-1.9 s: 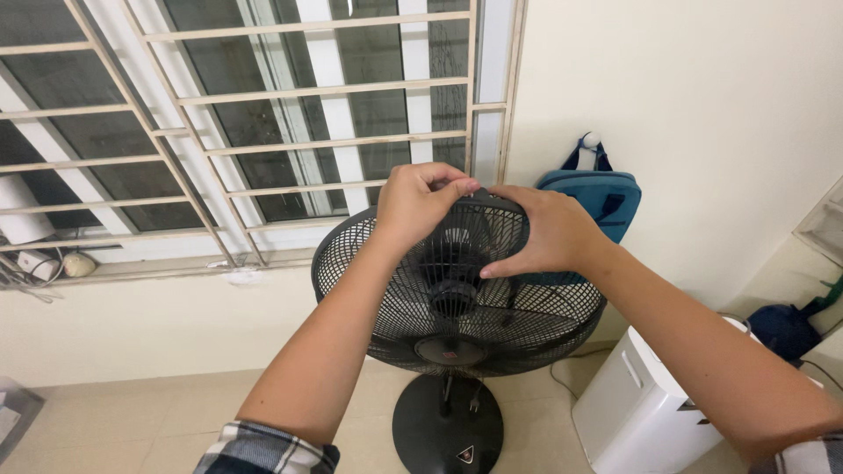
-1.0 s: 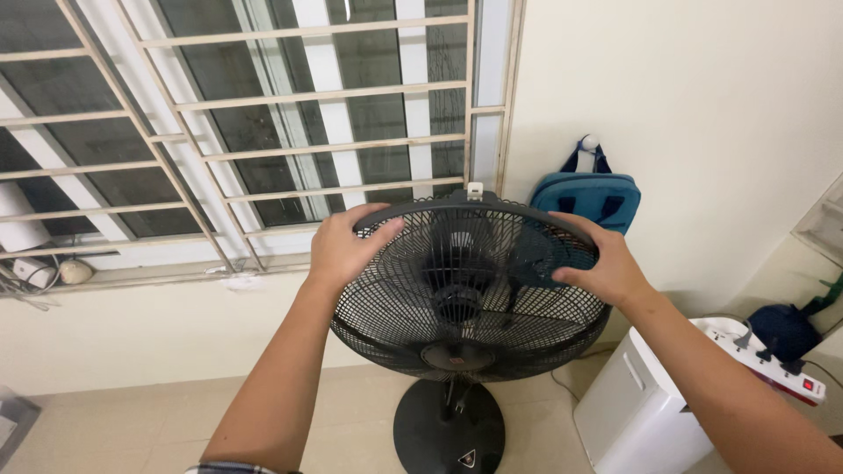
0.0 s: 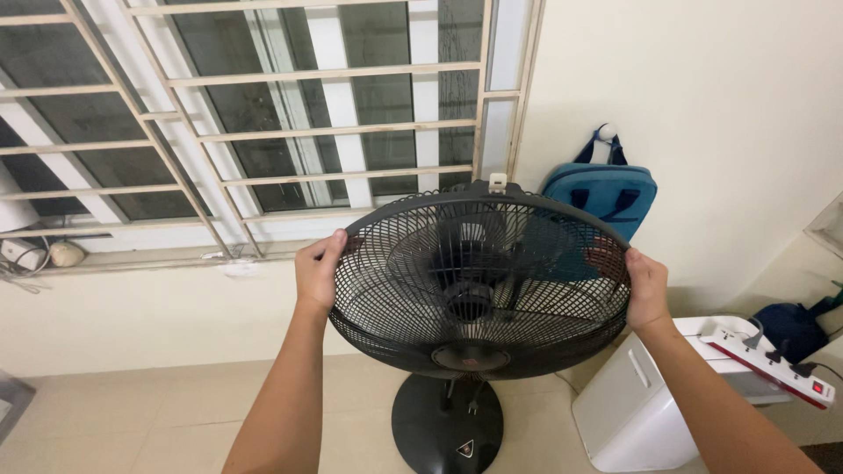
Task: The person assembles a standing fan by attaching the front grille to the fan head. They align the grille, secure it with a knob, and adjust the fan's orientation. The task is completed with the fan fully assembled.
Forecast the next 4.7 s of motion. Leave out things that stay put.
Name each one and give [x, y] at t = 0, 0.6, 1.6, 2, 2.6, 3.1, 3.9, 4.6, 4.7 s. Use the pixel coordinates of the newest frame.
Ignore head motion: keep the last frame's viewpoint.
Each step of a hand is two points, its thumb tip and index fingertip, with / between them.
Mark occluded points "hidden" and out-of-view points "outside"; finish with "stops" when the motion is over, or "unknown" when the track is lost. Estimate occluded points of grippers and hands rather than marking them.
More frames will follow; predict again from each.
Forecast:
left hand: [340, 235]/[346, 240] [303, 252]/[338, 258] [301, 295]/[340, 287] [299, 298]/[343, 288] [318, 320]/[349, 302] [317, 324]/[348, 305] [342, 349]/[367, 318] [345, 343]/[366, 313] [346, 341]/[367, 310]
right hand: [634, 255]/[610, 259] [653, 280]/[607, 272] [645, 312]/[606, 285] [650, 317]/[609, 286] [610, 327]/[576, 301] [614, 338]/[581, 305] [596, 350]/[556, 309] [599, 351]/[565, 313] [597, 345]/[567, 313]

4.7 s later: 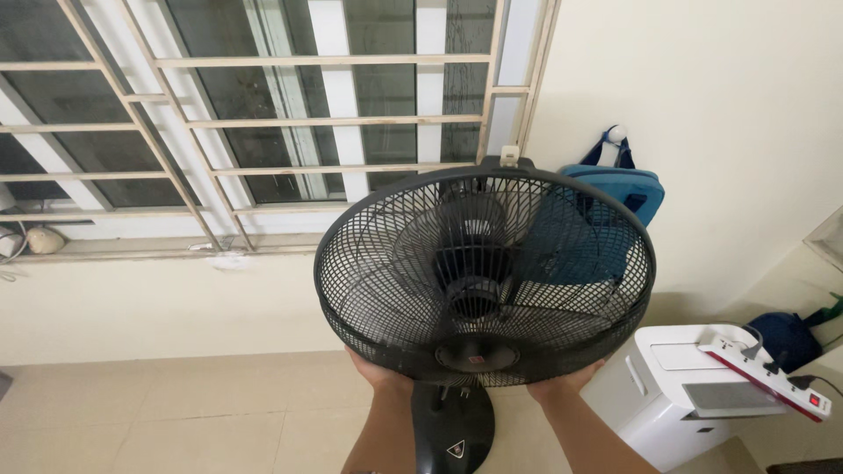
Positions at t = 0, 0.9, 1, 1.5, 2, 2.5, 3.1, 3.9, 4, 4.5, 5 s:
black standing fan with round wire grille: [478, 290] [470, 265] [470, 262] [468, 254] [465, 277] [471, 270] [464, 270] [466, 268] [468, 263] stops
left hand: [343, 341]/[366, 308] [346, 344]/[371, 319] [346, 343]/[370, 317] [350, 335]/[375, 305] [376, 380]/[402, 351] [396, 377]/[427, 348] [403, 375]/[428, 366] [385, 373]/[409, 347] [377, 365]/[405, 337] [372, 367]/[406, 339] [376, 373]/[415, 334]
right hand: [607, 351]/[575, 317] [615, 349]/[574, 348] [617, 351]/[581, 354] [610, 331]/[568, 322] [613, 229]/[628, 222] [516, 186]/[568, 100] [509, 197]/[558, 110] [511, 174]/[565, 102] [513, 172]/[563, 105] [525, 168]/[573, 102] [525, 170]/[574, 106]

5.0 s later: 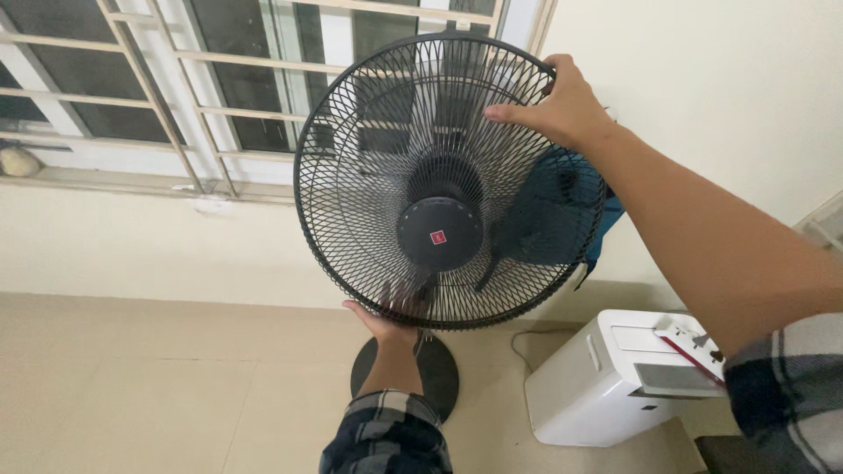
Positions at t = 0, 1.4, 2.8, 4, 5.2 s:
left hand: [343, 308]/[385, 282] [379, 318]/[388, 311] [398, 329]/[397, 319] stops

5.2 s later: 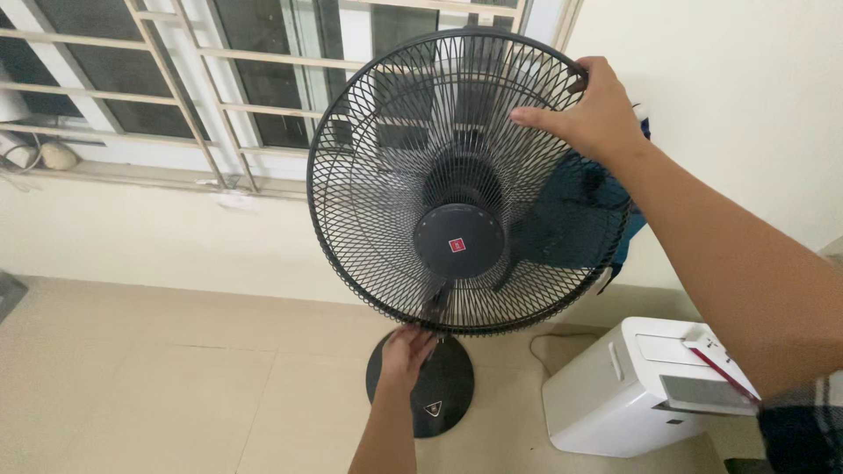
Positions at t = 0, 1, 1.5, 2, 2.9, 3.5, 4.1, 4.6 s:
left hand: [413, 328]/[419, 320] [415, 334]/[412, 332] [420, 337]/[419, 329] [412, 333]/[411, 330] [386, 328]/[414, 309] [368, 307]/[410, 281] [370, 312]/[403, 282] [365, 332]/[404, 324]

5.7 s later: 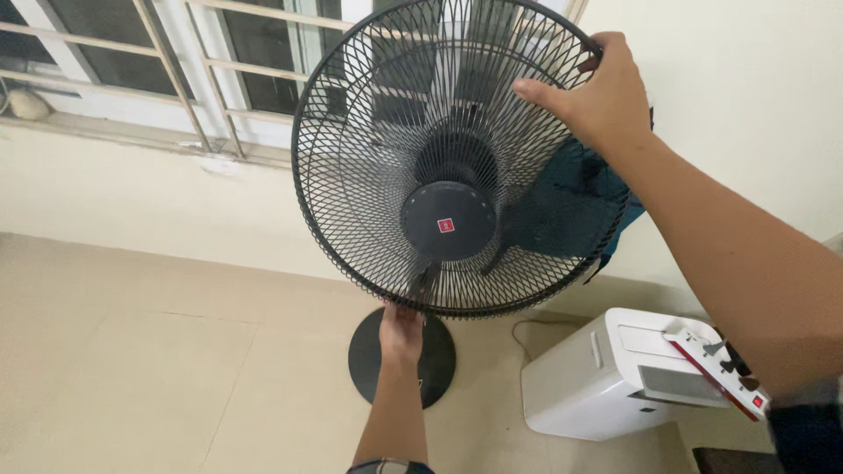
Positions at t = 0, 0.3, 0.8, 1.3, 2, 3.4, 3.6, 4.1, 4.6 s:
black standing fan with round wire grille: [450, 198] [450, 195] [459, 196] [462, 202] [469, 228] [484, 249] [477, 249] [488, 255] [486, 255]
left hand: [392, 297]/[402, 290] [391, 295]/[402, 283] [303, 212]/[327, 202] [414, 19]/[376, 15] [421, 110]/[374, 70] [548, 122]/[519, 116] [535, 101]/[503, 126] [544, 104]/[505, 121] [553, 103]/[512, 111]
right hand: [524, 91]/[595, 42] [527, 91]/[600, 44] [535, 89]/[609, 36] [547, 93]/[621, 61] [538, 192]/[635, 136] [497, 224]/[561, 140] [494, 226]/[563, 140] [499, 230]/[567, 144] [501, 223]/[568, 137]

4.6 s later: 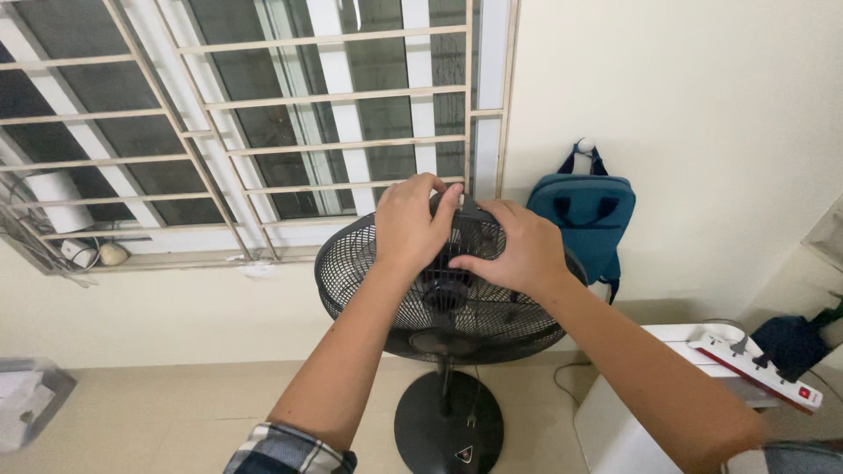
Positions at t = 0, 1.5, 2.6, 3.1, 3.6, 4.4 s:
black standing fan with round wire grille: [445, 291] [449, 291] [452, 295] [452, 298] [428, 314] [427, 340]
left hand: [459, 187]/[441, 195] [343, 214]/[352, 226] [286, 270]/[320, 255] [287, 285]/[317, 265] [251, 308]/[292, 281] [230, 354]/[265, 308]
right hand: [451, 267]/[481, 203] [566, 231]/[548, 235] [690, 263]/[605, 247] [692, 276]/[606, 258] [706, 352]/[648, 296] [664, 361]/[647, 305]

